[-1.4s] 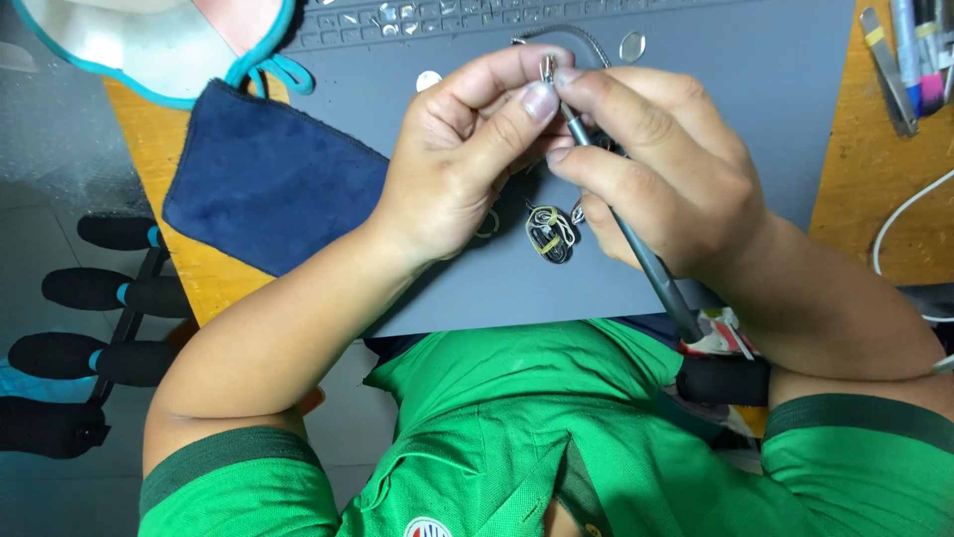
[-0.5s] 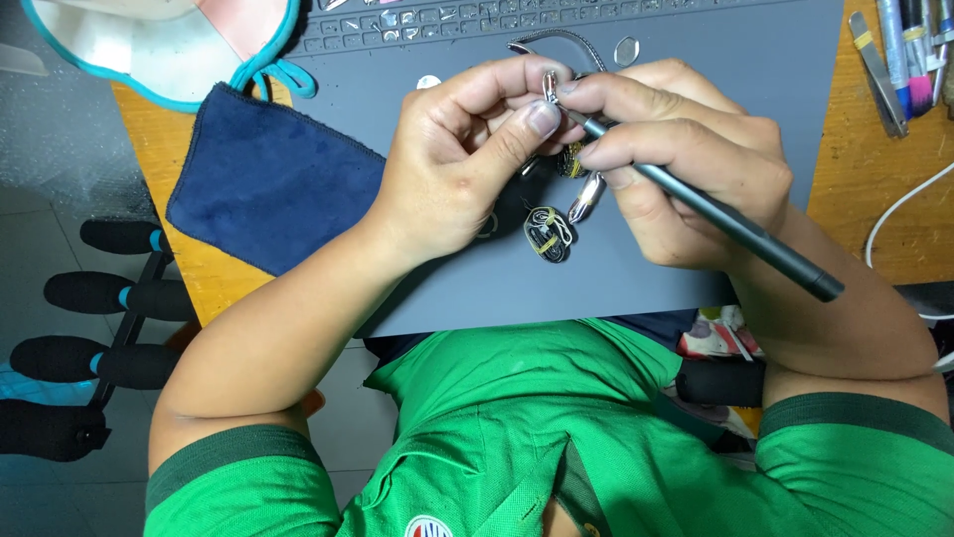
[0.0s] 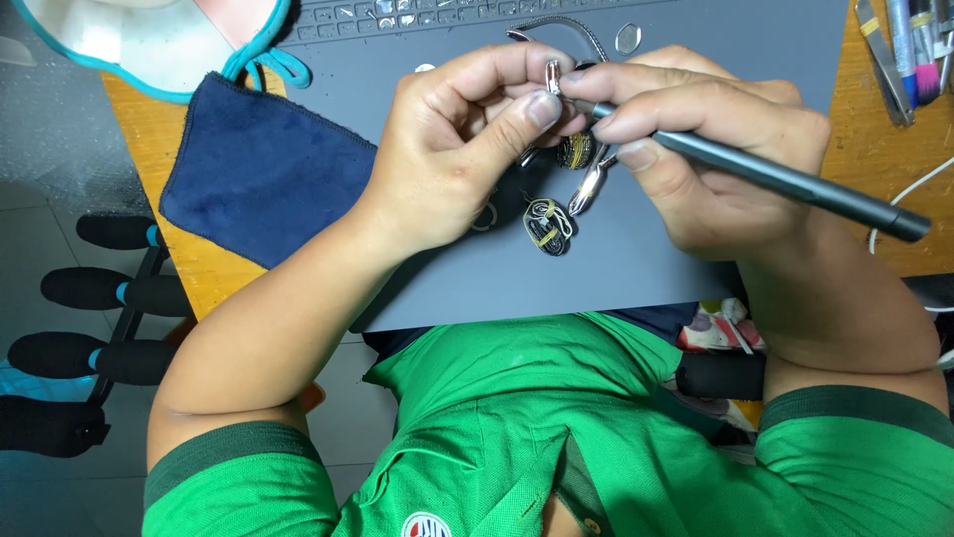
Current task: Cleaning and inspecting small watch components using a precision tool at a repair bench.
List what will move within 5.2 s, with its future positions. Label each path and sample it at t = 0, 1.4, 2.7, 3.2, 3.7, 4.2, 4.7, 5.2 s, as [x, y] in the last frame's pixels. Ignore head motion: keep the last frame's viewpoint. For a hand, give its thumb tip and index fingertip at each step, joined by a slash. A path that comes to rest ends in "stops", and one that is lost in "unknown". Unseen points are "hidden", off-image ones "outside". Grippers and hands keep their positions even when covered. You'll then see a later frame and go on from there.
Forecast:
dark precision screwdriver: [745, 167] [776, 136] [727, 70] [661, 87] [648, 85] [638, 89] [643, 170] [625, 171]
small watch movement with white dial: [553, 78] [568, 96] [576, 110] [579, 117] [579, 108] [579, 111] [579, 101] [577, 98]
left hand: [548, 107]/[566, 73] [559, 120]/[583, 90] [566, 133]/[588, 103] [566, 139]/[596, 112] [568, 132]/[594, 102] [566, 136]/[596, 104] [568, 129]/[588, 90] [569, 128]/[579, 81]
right hand: [612, 121]/[605, 133] [622, 129]/[619, 96] [665, 77]/[627, 81] [672, 52]/[618, 88] [662, 52]/[618, 76] [673, 50]/[614, 82] [581, 122]/[620, 129] [591, 104]/[605, 125]

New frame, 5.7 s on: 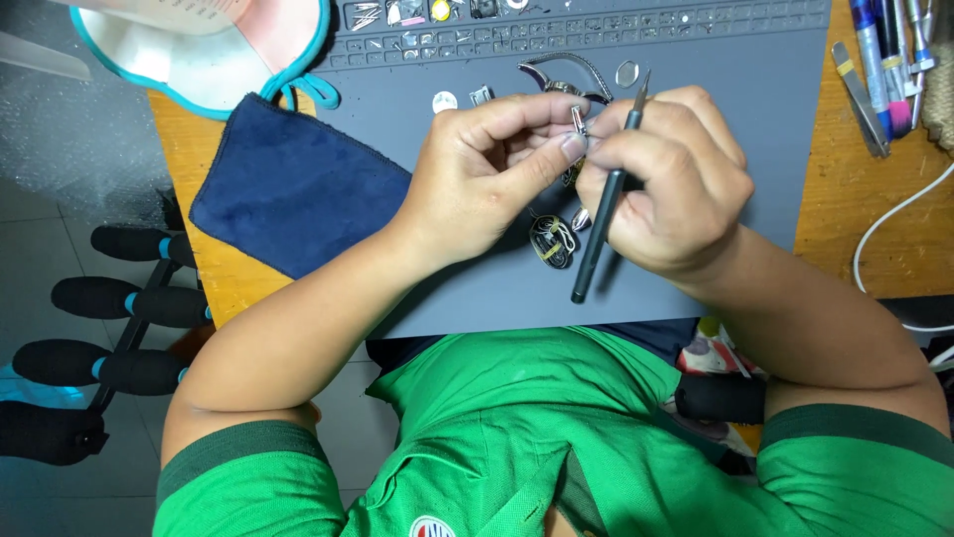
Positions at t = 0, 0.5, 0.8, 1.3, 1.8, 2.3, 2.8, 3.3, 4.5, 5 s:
dark precision screwdriver: [611, 191] [610, 191] [641, 183] [710, 228] [678, 237] [665, 235] [742, 179] [635, 127] hidden [649, 120]
small watch movement with white dial: [578, 122] [575, 128] [580, 128] [556, 121] [556, 128] [554, 128] [534, 79] hidden hidden hidden
left hand: [576, 149]/[584, 109] [563, 127]/[586, 112] [564, 137]/[585, 107] [536, 130]/[561, 100] [534, 133]/[557, 106] [532, 135]/[559, 105] [513, 84]/[535, 56] [439, 17]/[451, 25] [479, 31]/[481, 24] [498, 34]/[500, 33]
right hand: [601, 125]/[601, 149] [589, 140]/[594, 159] [603, 144]/[615, 136] [625, 182]/[626, 155] [588, 183]/[593, 168] [586, 181]/[593, 171] [646, 123]/[645, 95] [583, 105]/[600, 103] unknown

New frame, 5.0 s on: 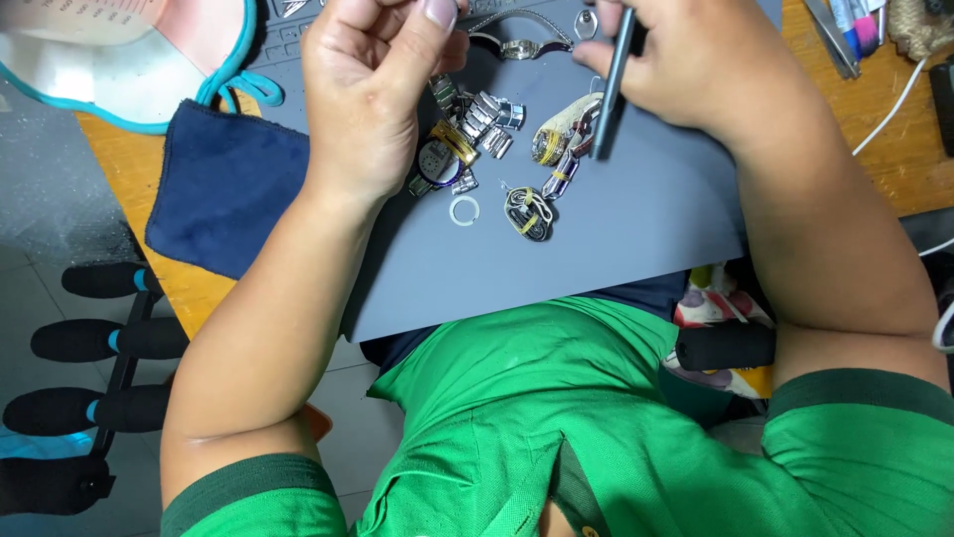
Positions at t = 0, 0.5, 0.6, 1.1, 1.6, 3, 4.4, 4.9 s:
dark precision screwdriver: [616, 78] [611, 68] [608, 98] [565, 203] [462, 183] [627, 92] [718, 125] [700, 144]
small watch movement with white dial: hidden hidden hidden hidden hidden [537, 60] [529, 77] [531, 82]
coiled black and white bundle with yellow band: [528, 213] [528, 213] [528, 213] [505, 213] [414, 192] hidden hidden hidden
slim silver watch with yellow band: [562, 176] [562, 176] [562, 176] [545, 192] hidden hidden hidden hidden
watch with brown leather strap: [560, 137] [560, 137] [560, 137] [532, 149] [427, 142] [438, 46] stops
steel bracelet watch with purple round face: [455, 145] [455, 145] [455, 145] [449, 148] [373, 138] [352, 103] stops
white plastic spacer ring: [464, 210] [464, 210] [464, 210] [464, 210] [399, 204] hidden hidden hidden
left hand: [441, 3]/[443, 1] [429, 2]/outside outside [335, 37]/[332, 82] [115, 94]/[107, 103] [514, 67]/[517, 69] [509, 92]/[536, 50] [508, 99]/[535, 51]
right hand: [591, 52]/[623, 32] [574, 37]/[614, 27] [555, 110]/[604, 80] [519, 236]/[559, 188] [425, 218]/[454, 171] [527, 84]/[586, 90] [625, 118]/[618, 76] [601, 132]/[611, 95]

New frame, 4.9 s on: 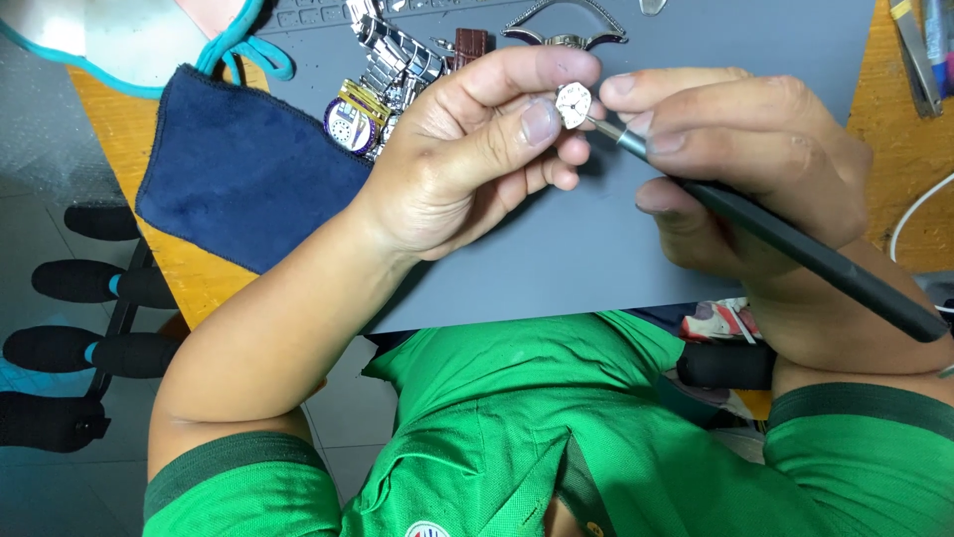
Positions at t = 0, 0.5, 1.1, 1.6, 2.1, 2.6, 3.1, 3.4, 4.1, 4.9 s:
dark precision screwdriver: [768, 227] [747, 232] [746, 232] [752, 235] [744, 235] [742, 233] [752, 229] [758, 236] [752, 242] [740, 244]
left hand: [543, 123]/[582, 68] [550, 126]/[591, 74] [554, 130]/[595, 78] [552, 128]/[592, 78] [557, 132]/[597, 82] [557, 132]/[596, 82] [553, 126]/[592, 75] [550, 124]/[589, 76] [550, 127]/[588, 73] [553, 129]/[592, 81]
right hand: [650, 191]/[668, 146] [636, 200]/[653, 155] [631, 196]/[645, 153] [637, 201]/[657, 157] [632, 197]/[646, 155] [638, 193]/[655, 150] [646, 184]/[661, 147] [651, 185]/[661, 148] [644, 197]/[652, 160] [633, 201]/[642, 168]

